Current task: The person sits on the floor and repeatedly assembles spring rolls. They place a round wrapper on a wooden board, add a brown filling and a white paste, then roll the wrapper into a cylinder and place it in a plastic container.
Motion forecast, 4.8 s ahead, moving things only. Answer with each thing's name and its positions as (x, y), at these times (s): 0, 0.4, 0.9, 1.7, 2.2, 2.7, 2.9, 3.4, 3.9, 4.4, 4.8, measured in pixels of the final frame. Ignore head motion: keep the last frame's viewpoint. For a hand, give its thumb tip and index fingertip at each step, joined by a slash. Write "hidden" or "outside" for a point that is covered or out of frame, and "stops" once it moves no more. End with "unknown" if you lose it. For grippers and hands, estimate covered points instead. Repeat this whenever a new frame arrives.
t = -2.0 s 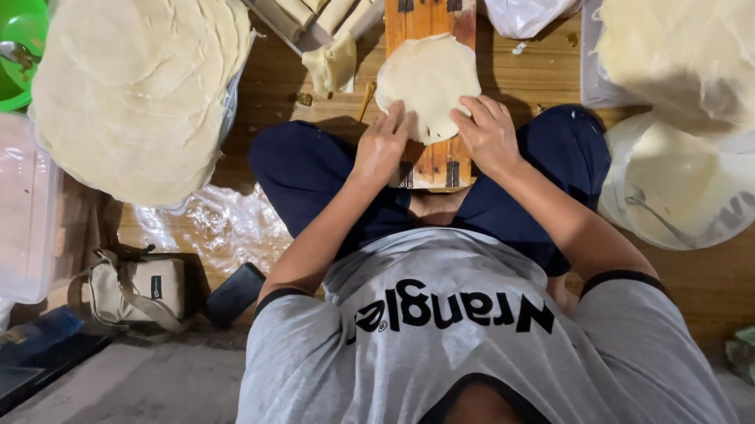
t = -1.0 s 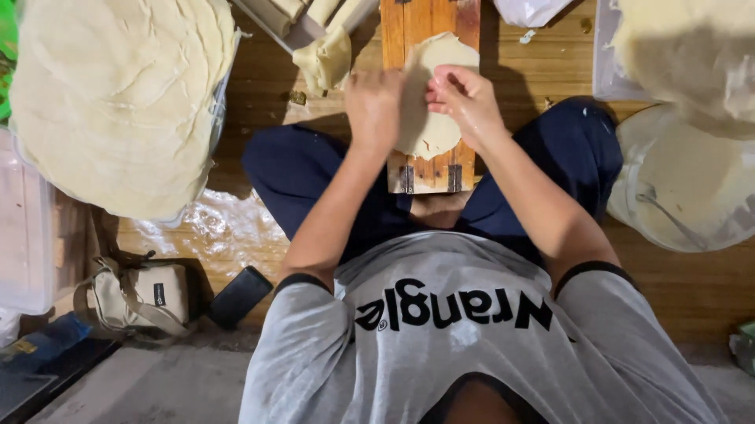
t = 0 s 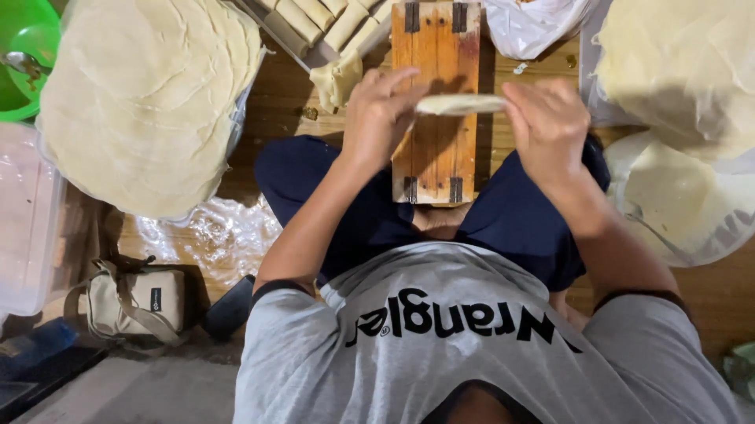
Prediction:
round wrapper made into a spring roll: (460, 105) (461, 23) (432, 97) stops
portion of brown filling: hidden hidden hidden hidden hidden outside (532, 2) (423, 122) (426, 125) (432, 130) (433, 133)
left hand: (417, 103)/(429, 88) (414, 29)/outside (404, 134)/(406, 117) (394, 124)/(393, 106) (390, 122)/(390, 105) (387, 122)/(387, 107) (383, 125)/(383, 108) (408, 135)/(404, 120) (413, 130)/(410, 121) (434, 142)/(434, 108) (428, 142)/(428, 106)
right hand: (507, 92)/(506, 80) (512, 26)/(507, 21) (462, 135)/(463, 137) outside outside outside outside (432, 122)/(421, 109) (437, 130)/(438, 130) (444, 139)/(442, 133) (447, 135)/(438, 122)

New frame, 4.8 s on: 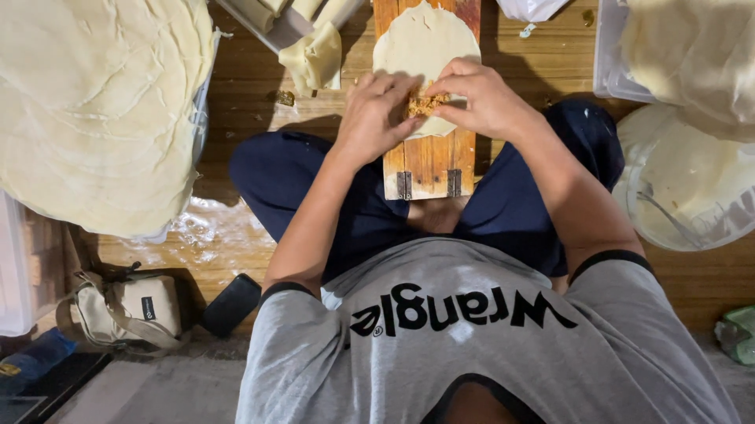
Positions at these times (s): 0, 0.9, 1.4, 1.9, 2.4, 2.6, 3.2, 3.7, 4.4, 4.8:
portion of brown filling: (426, 105) (415, 104) (419, 89) stops
metal spoon: (662, 211) (659, 199) (637, 192) (648, 174) (646, 163) (663, 165) (484, 95) (441, 91) stops
left hand: (419, 121)/(418, 80) (423, 132)/(424, 89) (433, 133)/(426, 92) (426, 129)/(418, 97) (421, 127)/(415, 102) (417, 127)/(410, 104) (417, 134)/(418, 126) (404, 129)/(413, 116) (412, 130)/(412, 130) (413, 130)/(417, 125)
right hand: (441, 112)/(430, 97) (673, 200)/(676, 204) (642, 204)/(635, 208) (641, 187)/(643, 180) (645, 174)/(641, 169) (658, 183)/(657, 176) (508, 124)/(509, 120) (473, 118)/(470, 116) (471, 122)/(476, 124) (466, 119)/(475, 120)

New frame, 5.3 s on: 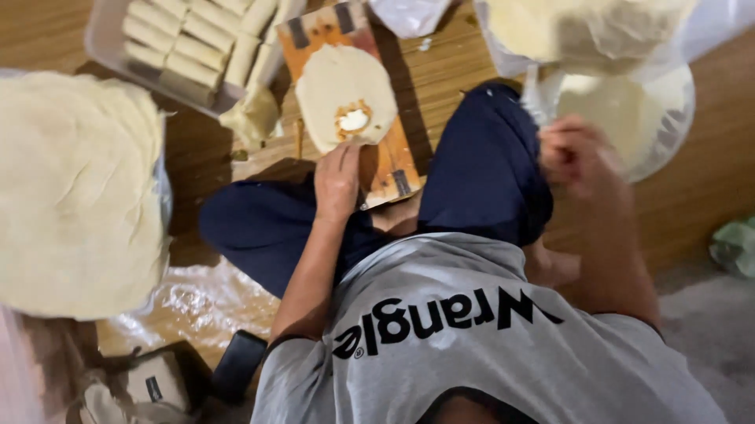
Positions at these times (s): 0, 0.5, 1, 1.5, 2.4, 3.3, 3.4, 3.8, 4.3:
metal spoon: (537, 108) (578, 113) (587, 109) (370, 118) (361, 116) (596, 142) (594, 152) stops
left hand: (356, 154)/(358, 143) (356, 158)/(356, 140) (355, 155)/(352, 139) (349, 149)/(350, 143) (346, 146)/(348, 141) (346, 142)/(346, 137) (346, 141)/(346, 136) (339, 138)/(333, 125) (316, 128)/(310, 125)
right hand: (552, 136)/(562, 142) (588, 130)/(584, 132) (598, 137)/(596, 134) (421, 127)/(421, 123) (391, 129)/(391, 128) (619, 150)/(620, 156) (609, 138)/(617, 139) (361, 135)/(364, 125) (364, 110)/(363, 105)

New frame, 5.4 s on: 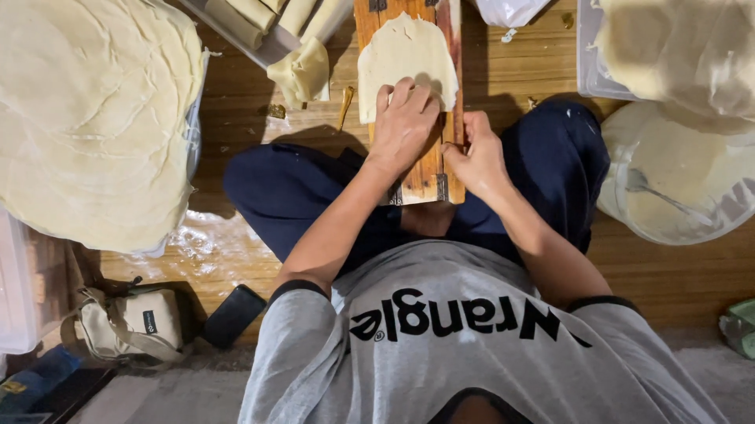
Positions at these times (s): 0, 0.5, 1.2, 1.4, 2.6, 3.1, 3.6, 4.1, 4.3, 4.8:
round wrapper made into a spring roll: (407, 66) (388, 64) (392, 65) (389, 68) (378, 74) (376, 71) (384, 67) (396, 66) (398, 67) (410, 61)
left hand: (434, 101)/(436, 100) (414, 112)/(414, 65) (432, 117)/(415, 88) (430, 118)/(411, 89) (381, 127)/(375, 115) (391, 119)/(371, 92) (402, 120)/(372, 78) (398, 123)/(387, 98) (389, 112)/(395, 101) (392, 76)/(398, 58)
right hand: (442, 151)/(455, 125) (419, 152)/(442, 118) (432, 48)/(440, 52) (427, 26)/(431, 34) (369, 71)/(367, 41) (362, 63)/(368, 65) (428, 42)/(431, 48) (412, 127)/(415, 101) (411, 115)/(416, 101) (437, 73)/(425, 70)

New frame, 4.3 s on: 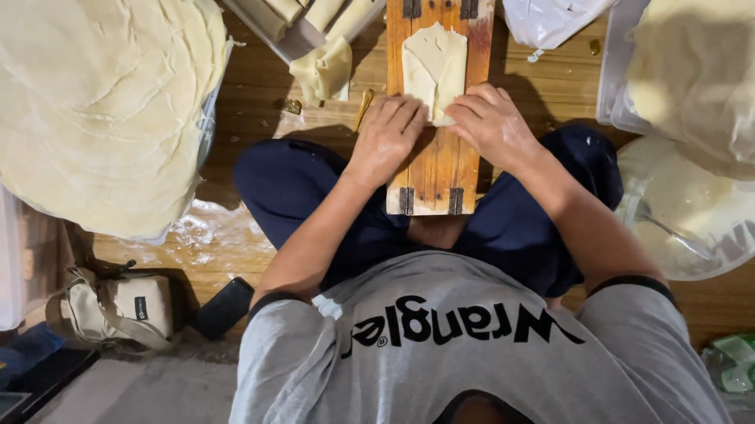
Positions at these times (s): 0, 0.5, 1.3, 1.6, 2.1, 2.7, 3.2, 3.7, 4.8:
round wrapper made into a spring roll: (434, 77) (448, 66) (448, 50) (451, 43) (459, 11) (447, 54) (431, 102) (414, 110) hidden
left hand: (422, 120)/(429, 109) (427, 85)/(435, 68) (429, 57)/(427, 43) (444, 81)/(443, 39) (441, 2)/outside (428, 59)/(427, 46) (433, 135)/(421, 69) (421, 115)/(425, 74) outside
right hand: (443, 125)/(449, 112) (471, 88)/(459, 83) (468, 67)/(466, 61) (461, 72)/(459, 48) (471, 10)/(465, 7) (461, 58)/(458, 50) (426, 130)/(449, 70) (412, 126)/(421, 91) unknown

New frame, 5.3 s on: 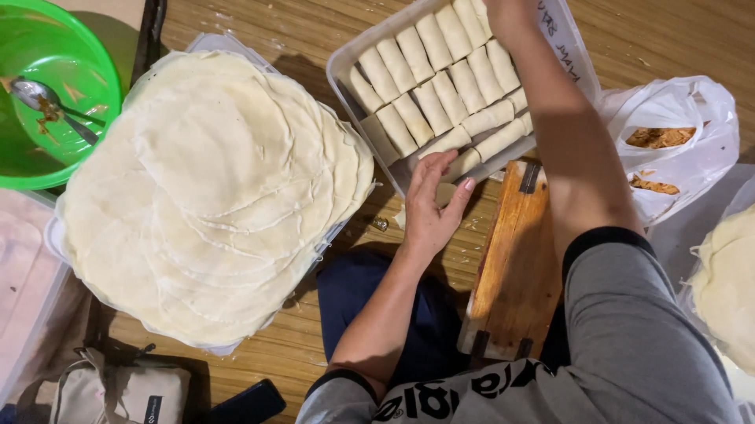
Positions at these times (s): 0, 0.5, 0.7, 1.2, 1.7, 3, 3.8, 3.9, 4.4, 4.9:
thin round wrapper: hidden hidden hidden (688, 167) (688, 167) (694, 185) (712, 203) (703, 207) (686, 220) (675, 222)
left hand: (475, 181)/(456, 149) (475, 190)/(460, 164) (461, 197)/(446, 176) (605, 297)/(636, 293) outside outside outside outside outside outside

